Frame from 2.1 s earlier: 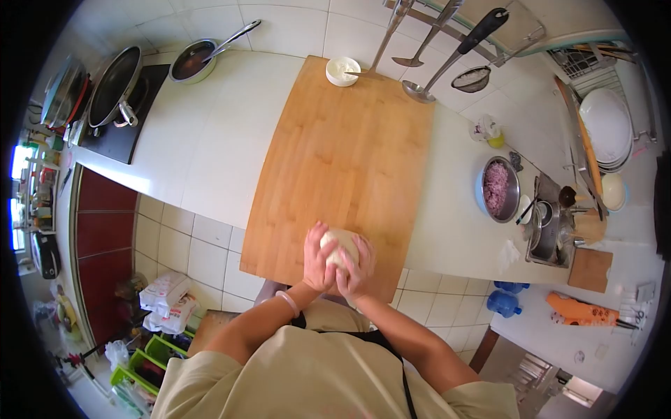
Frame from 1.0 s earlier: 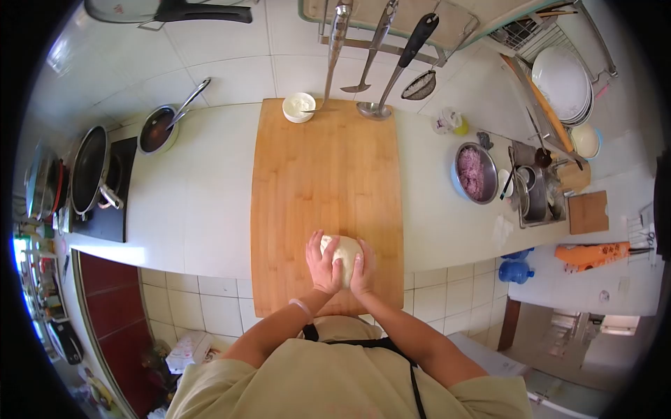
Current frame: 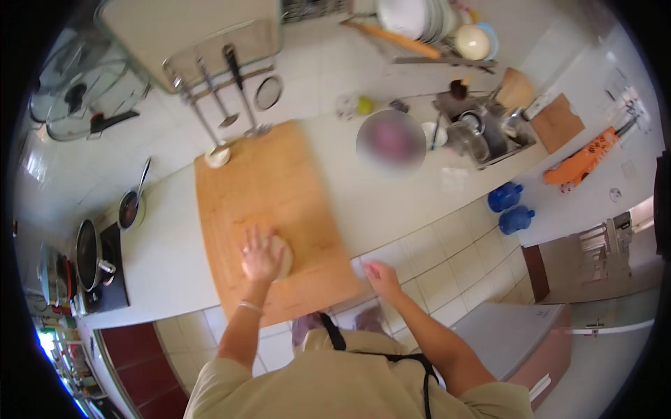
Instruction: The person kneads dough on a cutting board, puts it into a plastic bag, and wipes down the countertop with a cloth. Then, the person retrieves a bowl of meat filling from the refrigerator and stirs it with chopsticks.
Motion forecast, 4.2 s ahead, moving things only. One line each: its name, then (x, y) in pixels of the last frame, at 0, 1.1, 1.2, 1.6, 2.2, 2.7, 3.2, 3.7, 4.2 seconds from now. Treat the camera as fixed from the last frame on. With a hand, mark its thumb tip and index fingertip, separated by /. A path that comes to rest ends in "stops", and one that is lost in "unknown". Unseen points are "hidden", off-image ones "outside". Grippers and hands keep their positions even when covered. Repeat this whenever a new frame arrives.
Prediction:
right hand: (366, 270)/(365, 265) (548, 163)/(546, 155) (549, 155)/(546, 148) (576, 58)/(573, 54) unknown

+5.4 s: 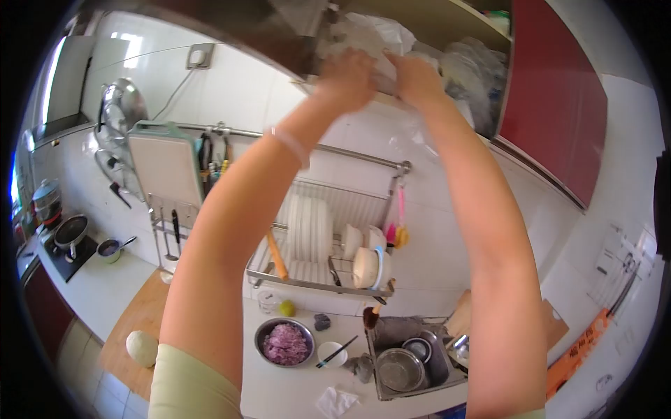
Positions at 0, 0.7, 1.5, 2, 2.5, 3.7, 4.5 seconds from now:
red cabinet door: (246, 23) (225, 9) (466, 62) (551, 179) hidden hidden hidden
clear plastic bag: (414, 131) (363, 135) (436, 262) (491, 370) (416, 414) (102, 377) (111, 299)
left hand: (372, 83)/(372, 64) (202, 120)/(178, 43) (457, 164)/(483, 120) (446, 307)/(439, 301) (366, 415)/(385, 410) (114, 374)/(105, 376) (106, 276)/(105, 275)
right hand: (402, 70)/(384, 53) (358, 44)/(359, 36) (495, 185)/(496, 175) (536, 266)/(535, 258) (457, 347)/(455, 339) (106, 364)/(108, 368) (122, 303)/(124, 290)

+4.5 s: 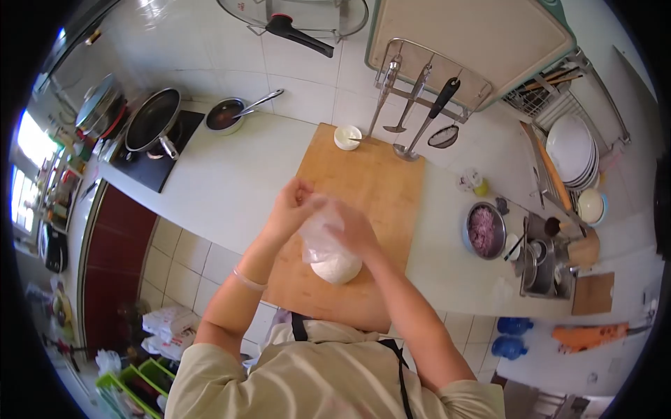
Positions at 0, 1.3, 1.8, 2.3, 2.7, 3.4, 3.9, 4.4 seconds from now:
ball of white dough: (335, 261) (402, 218) (320, 227) (308, 214) (320, 231) (316, 214) (324, 213) (325, 217)
clear plastic bag: (325, 233) (309, 207) (307, 215) (310, 219) (309, 226) (324, 218) (328, 205) (324, 194)
left hand: (317, 198)/(308, 196) (266, 224)/(264, 213) (269, 215)/(278, 214) (314, 275)/(318, 275) (268, 222)/(274, 228) (307, 144)/(303, 156) (322, 207)/(317, 161) (322, 200)/(326, 185)
right hand: (338, 224)/(338, 201) (422, 212)/(406, 199) (343, 209)/(326, 201) (307, 219)/(321, 205) (327, 249)/(328, 223) (410, 241)/(411, 238) (338, 163)/(331, 153) (343, 226)/(371, 201)

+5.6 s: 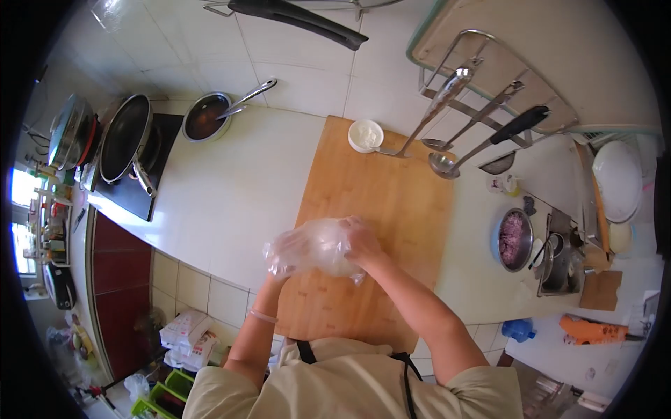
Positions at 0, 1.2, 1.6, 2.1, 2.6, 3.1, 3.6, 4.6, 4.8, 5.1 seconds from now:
ball of white dough: (334, 247) (350, 292) (353, 252) (361, 200) (359, 184) (373, 179) stops
clear plastic bag: (320, 247) (358, 280) (351, 253) (361, 200) (360, 182) (377, 179) stops
white wiping cloth: (523, 292) (523, 292) (523, 292) (523, 292) (523, 292) (523, 292) (523, 292) (434, 332) (378, 292) (260, 191)
left hand: (307, 251)/(308, 236) (314, 281)/(337, 276) (325, 240)/(344, 236) (345, 179)/(358, 180) (396, 207)/(403, 183) (401, 228)/(410, 198) (309, 353)/(305, 339) (300, 365)/(292, 358) (275, 358)/(268, 350) (217, 358)/(211, 353)
right hand: (340, 243)/(337, 221) (367, 269)/(362, 263) (385, 226)/(372, 224) (400, 192)/(384, 193) (394, 190)/(389, 196) (484, 300)/(493, 298) (488, 281)/(500, 273) (436, 329)/(431, 321) (388, 297)/(386, 283) (279, 200)/(272, 184)

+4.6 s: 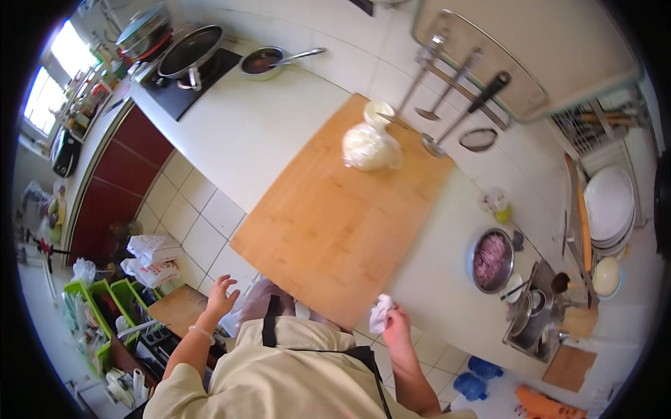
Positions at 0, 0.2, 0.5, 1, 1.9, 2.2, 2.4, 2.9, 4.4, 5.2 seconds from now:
white wiping cloth: (382, 313) (291, 189) (252, 99) (228, 139) (197, 133) (272, 95) (281, 73) (177, 125) (443, 206) (435, 264)
left hand: (237, 292)/(233, 282) (218, 276)/(216, 267) (167, 258)/(166, 251) (164, 237)/(164, 231) (166, 233)/(166, 230) (171, 238)/(172, 236) (168, 251)/(169, 249) (166, 261)/(167, 260) (229, 305)/(229, 302) (237, 294)/(239, 290)
right hand: (384, 310)/(382, 300) (343, 219)/(346, 206) (289, 130)/(289, 116) (236, 177)/(254, 162) (195, 174)/(198, 152) (277, 122)/(293, 110) (278, 89)/(299, 80) (168, 150)/(173, 132) (426, 215)/(432, 205) (417, 271)/(427, 259)

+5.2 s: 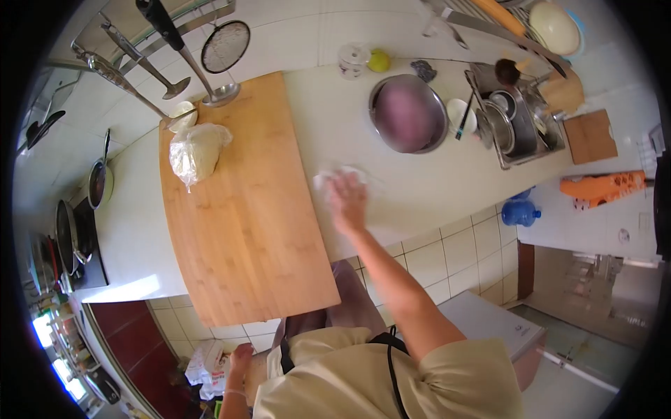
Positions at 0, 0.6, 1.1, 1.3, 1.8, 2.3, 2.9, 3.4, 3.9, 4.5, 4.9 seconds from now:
white wiping cloth: (341, 183) (450, 202) (538, 180) (556, 154) (540, 137) hidden hidden hidden hidden hidden hidden
left hand: (250, 350)/(249, 345) (263, 334)/(262, 330) (357, 338)/(355, 332) (365, 317)/(361, 311) (490, 213)/(473, 199) (566, 265)/(561, 264) (544, 232)/(539, 227) (597, 288)/(595, 287) (587, 234)/(586, 235) (607, 198)/(605, 198) (599, 187)/(597, 186)
right hand: (340, 199)/(337, 180) (439, 213)/(442, 196) (532, 181)/(534, 178) (552, 152)/(556, 149) (576, 166)/(558, 148) (554, 285)/(554, 282) (573, 304)/(572, 304) (594, 298)/(594, 298) (613, 255)/(612, 251) (609, 231)/(608, 231) (622, 187)/(621, 185)

